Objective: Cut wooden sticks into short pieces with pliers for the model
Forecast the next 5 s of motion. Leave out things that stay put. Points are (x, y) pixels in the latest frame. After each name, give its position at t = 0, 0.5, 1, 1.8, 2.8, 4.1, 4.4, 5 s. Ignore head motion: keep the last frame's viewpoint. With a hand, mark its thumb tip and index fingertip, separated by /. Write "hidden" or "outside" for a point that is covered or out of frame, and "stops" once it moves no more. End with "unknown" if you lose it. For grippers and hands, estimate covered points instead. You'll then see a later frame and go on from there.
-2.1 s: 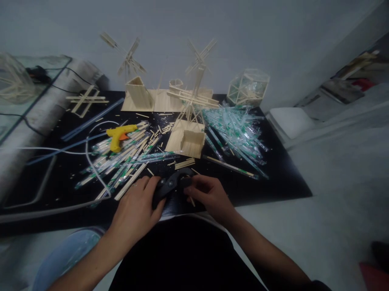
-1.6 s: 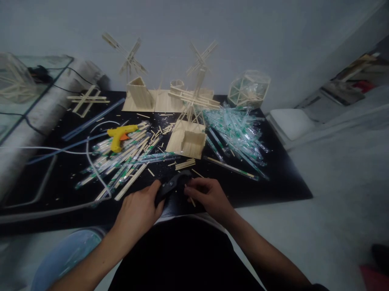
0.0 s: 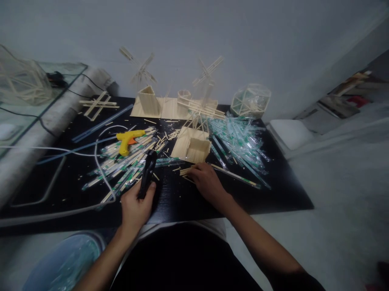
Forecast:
short wooden stick: hidden hidden (201, 177) (195, 177) (191, 174) (190, 173) (190, 173) hidden
right hand: (189, 175)/(187, 177) (192, 174)/(190, 175) (205, 180)/(202, 175) (206, 178)/(204, 177) (197, 173)/(197, 166) (198, 174)/(196, 167) (196, 185)/(196, 181) (201, 170)/(200, 169)

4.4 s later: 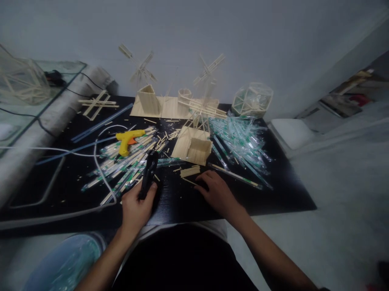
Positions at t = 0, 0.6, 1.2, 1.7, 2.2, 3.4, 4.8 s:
black cutting pliers: (149, 173) (148, 174) (150, 175) (155, 176) (156, 175) (157, 176) (126, 176)
clear plastic chopstick wrapper: (237, 176) (237, 176) (235, 181) (225, 189) (214, 203) (208, 184) (230, 157)
left hand: (154, 185)/(153, 192) (154, 185)/(152, 193) (155, 186)/(153, 192) (159, 186)/(156, 192) (160, 185)/(157, 191) (161, 187)/(157, 194) (148, 179)/(147, 185)
right hand: (197, 185)/(196, 182) (202, 171)/(200, 169) (220, 169)/(215, 168) (208, 175)/(204, 178) (203, 176)/(196, 176) (210, 177)/(205, 175) (230, 156)/(229, 165)

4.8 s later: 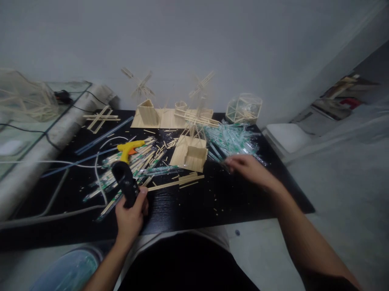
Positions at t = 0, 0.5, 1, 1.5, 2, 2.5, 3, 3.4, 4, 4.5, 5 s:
black cutting pliers: (126, 184) (134, 183) (136, 183) (140, 193) (165, 204) (166, 193) (178, 199) (179, 199) (178, 199) (177, 198) (177, 195)
long wooden stick: (175, 184) (180, 187) (178, 189) (216, 170) (246, 187) (206, 196) hidden hidden hidden hidden hidden
long wooden stick: (176, 184) (179, 188) (178, 191) (184, 194) (191, 189) stops
clear plastic chopstick wrapper: (225, 163) (228, 148) hidden hidden hidden hidden hidden hidden hidden hidden hidden
left hand: (147, 187)/(146, 193) (152, 189)/(150, 194) (153, 189)/(152, 193) (154, 199)/(151, 199) (156, 210)/(161, 204) (167, 201)/(165, 200) (173, 210)/(174, 203) (173, 210)/(174, 203) (172, 207)/(170, 210) (175, 204)/(168, 207) (174, 201)/(168, 202)
right hand: (225, 162)/(225, 171) (223, 148)/(227, 132) (204, 187)/(200, 187) (225, 174)/(225, 176) (256, 159)/(251, 167) (200, 191)/(198, 191) (196, 195)/(195, 201) (197, 194)/(197, 204) (194, 192)/(194, 201) (191, 190)/(192, 199) (191, 193)/(192, 203)

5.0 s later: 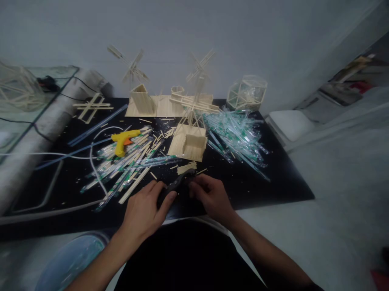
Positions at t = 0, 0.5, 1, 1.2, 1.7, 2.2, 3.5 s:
black cutting pliers: (175, 185) (176, 186) (171, 185) (166, 177) (165, 178) (172, 186) (159, 175)
long wooden stick: hidden hidden hidden (198, 193) (203, 202) (206, 214) (194, 203)
left hand: (172, 191)/(167, 192) (173, 192)/(169, 195) (173, 186)/(165, 202) (166, 183)/(161, 203) (164, 185)/(158, 194) (171, 192)/(159, 191) (174, 188)/(173, 190)
right hand: (190, 182)/(191, 192) (191, 183)/(191, 194) (186, 181)/(189, 190) (187, 178)/(186, 186) (188, 176)/(182, 184) (187, 178)/(186, 193) (182, 184)/(178, 192)

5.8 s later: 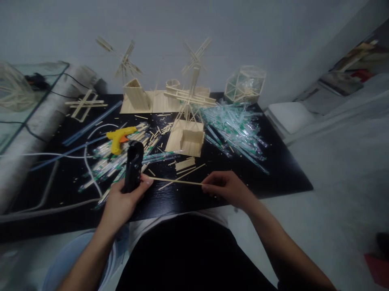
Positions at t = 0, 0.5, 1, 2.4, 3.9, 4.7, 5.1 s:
black cutting pliers: (133, 167) (141, 167) (155, 187) (171, 179) (168, 152) (173, 152) (161, 167)
long wooden stick: (176, 181) (180, 183) (177, 179) (186, 175) (182, 158) (188, 159) (186, 160)
left hand: (152, 179)/(145, 181) (158, 179)/(153, 185) (164, 197)/(161, 200) (180, 188)/(179, 191) (186, 165)/(176, 165) (189, 166)/(181, 163) (155, 179)/(151, 172)
right hand: (201, 187)/(202, 188) (202, 186)/(202, 189) (202, 156)/(198, 166) (183, 183)/(181, 176) (184, 170)/(179, 170) (185, 170)/(182, 172) (184, 172)/(184, 173)

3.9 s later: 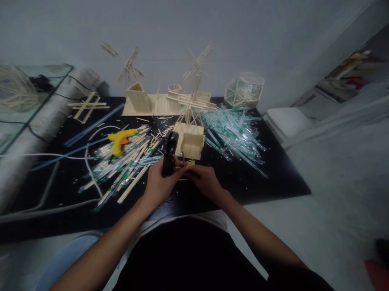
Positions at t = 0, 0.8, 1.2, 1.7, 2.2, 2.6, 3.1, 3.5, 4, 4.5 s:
black cutting pliers: (170, 154) (174, 155) (161, 169) (171, 173) (171, 174) (171, 175) (172, 176) (172, 176) (157, 173) (162, 184)
long wooden stick: (183, 160) (189, 161) (186, 162) (186, 161) (185, 161) (184, 161) (183, 161) (184, 161) (166, 148) (166, 148)
left hand: (187, 167)/(177, 168) (190, 168)/(182, 165) (156, 180)/(152, 174) (159, 184)/(156, 178) (158, 185)/(155, 183) (158, 186)/(155, 185) (153, 185)/(154, 188) (151, 184)/(154, 188) (156, 180)/(148, 177) (164, 187)/(156, 200)
right hand: (185, 173)/(180, 173) (186, 173)/(183, 175) (185, 174)/(184, 175) (187, 172)/(188, 178) (187, 172)/(188, 179) (187, 173)/(188, 179) (186, 172)/(189, 179) (186, 173)/(188, 179) (192, 171)/(190, 170) (200, 168)/(199, 169)

